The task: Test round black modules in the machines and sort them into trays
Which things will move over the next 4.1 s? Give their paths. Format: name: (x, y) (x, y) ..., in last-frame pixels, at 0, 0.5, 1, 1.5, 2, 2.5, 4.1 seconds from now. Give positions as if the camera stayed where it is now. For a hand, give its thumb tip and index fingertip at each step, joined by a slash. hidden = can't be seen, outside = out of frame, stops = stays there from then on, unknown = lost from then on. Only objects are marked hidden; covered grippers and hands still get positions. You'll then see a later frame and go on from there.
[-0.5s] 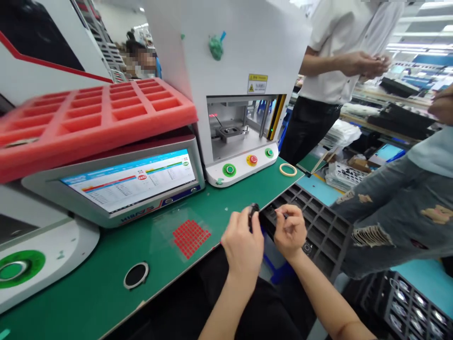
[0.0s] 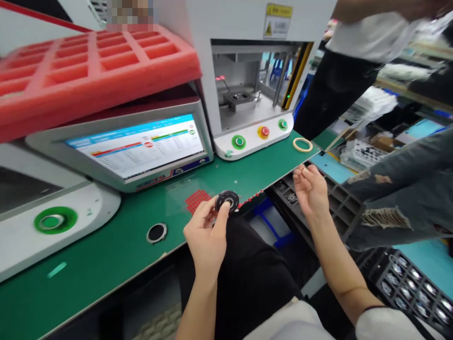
round black watch module: (226, 202) (191, 264) (198, 256) (210, 267) (259, 249) (301, 209) hidden
left hand: (226, 205)/(224, 199) (191, 271)/(185, 266) (196, 265)/(188, 261) (213, 258)/(210, 248) (237, 263)/(234, 253) (225, 259)/(222, 256) outside
right hand: (300, 172)/(307, 176) (262, 190)/(259, 192) (260, 188)/(257, 189) (255, 197)/(258, 202) (261, 242)/(259, 234) (301, 204)/(304, 202) (225, 244)/(234, 252)

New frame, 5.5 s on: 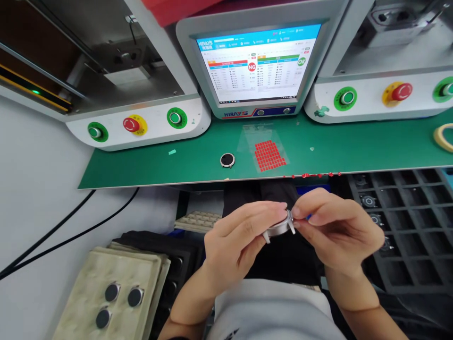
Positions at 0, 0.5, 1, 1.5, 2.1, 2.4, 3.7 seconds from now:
round black watch module: (279, 225) (273, 221) (262, 215) (251, 203) (250, 203) (256, 210) (257, 213)
left hand: (263, 227)/(286, 213) (269, 224)/(282, 209) (264, 220)/(270, 204) (253, 208)/(256, 193) (253, 206)/(255, 193) (256, 217)/(263, 201) (258, 218)/(262, 201)
right hand: (291, 221)/(307, 226) (286, 220)/(303, 227) (278, 223)/(290, 218) (267, 221)/(263, 201) (266, 211)/(267, 201) (268, 212)/(273, 204) (274, 213)/(280, 229)

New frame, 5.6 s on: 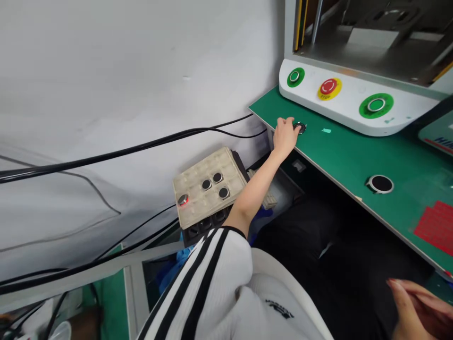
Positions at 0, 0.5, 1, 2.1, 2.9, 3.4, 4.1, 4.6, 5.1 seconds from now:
round black watch module: (224, 193) (223, 193) (244, 188) (435, 301) (437, 297) (435, 290) (422, 268) (415, 278) (429, 292)
small red sticker: hidden hidden hidden (444, 327) (433, 315) (427, 303) (419, 255) (420, 278) hidden
left hand: (299, 127)/(295, 122) (226, 193)/(223, 190) (246, 198)/(242, 182) (409, 308)/outside (408, 296)/outside (417, 298)/outside (415, 255)/(439, 277) (429, 288)/(426, 289) (432, 303)/(450, 304)

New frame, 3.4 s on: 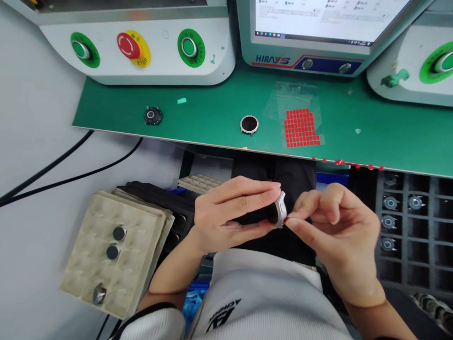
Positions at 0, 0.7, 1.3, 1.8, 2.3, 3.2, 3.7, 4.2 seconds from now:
round black watch module: (280, 210) (268, 197) (268, 210) (277, 216) (289, 213) (284, 234) (280, 243) (278, 233)
small red sticker: (286, 220) (264, 187) (271, 207) hidden hidden hidden hidden hidden
left hand: (280, 221)/(288, 197) (259, 191)/(283, 192) (274, 214)/(281, 209) (283, 222)/(292, 210) (291, 220)/(301, 209) (277, 209)/(286, 225) (275, 219)/(288, 222) (272, 209)/(288, 224)
right hand: (286, 221)/(330, 228) (310, 194)/(317, 194) (285, 212)/(283, 190) (280, 215)/(275, 202) (294, 206)/(286, 203) (286, 263)/(316, 242) unknown

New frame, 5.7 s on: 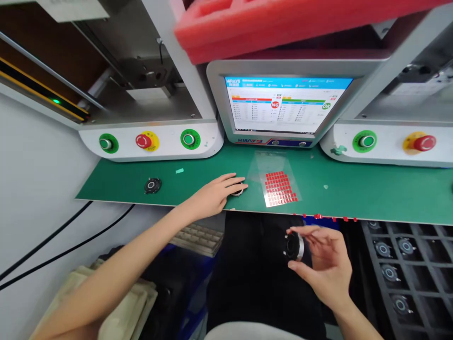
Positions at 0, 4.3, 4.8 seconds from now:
round black watch module: (294, 246) hidden (445, 47)

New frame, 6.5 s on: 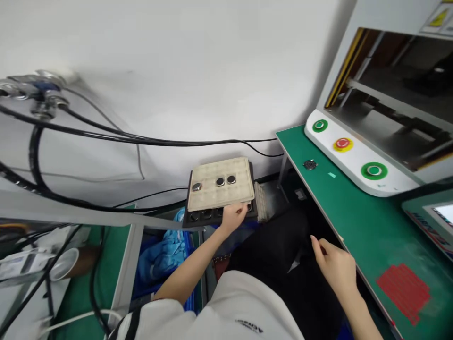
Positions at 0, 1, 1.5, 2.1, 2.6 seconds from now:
round black watch module: (197, 187) (198, 184) (202, 181) (210, 183) (211, 182)
left hand: (248, 204)/(244, 207) (199, 188)/(198, 183) (200, 181)/(197, 182) (210, 183)/(208, 182) (204, 183)/(203, 179)
right hand: (313, 237)/(322, 256) (279, 222)/(288, 237) (283, 225)/(290, 240) (290, 214)/(297, 230) (302, 164)/(313, 160)

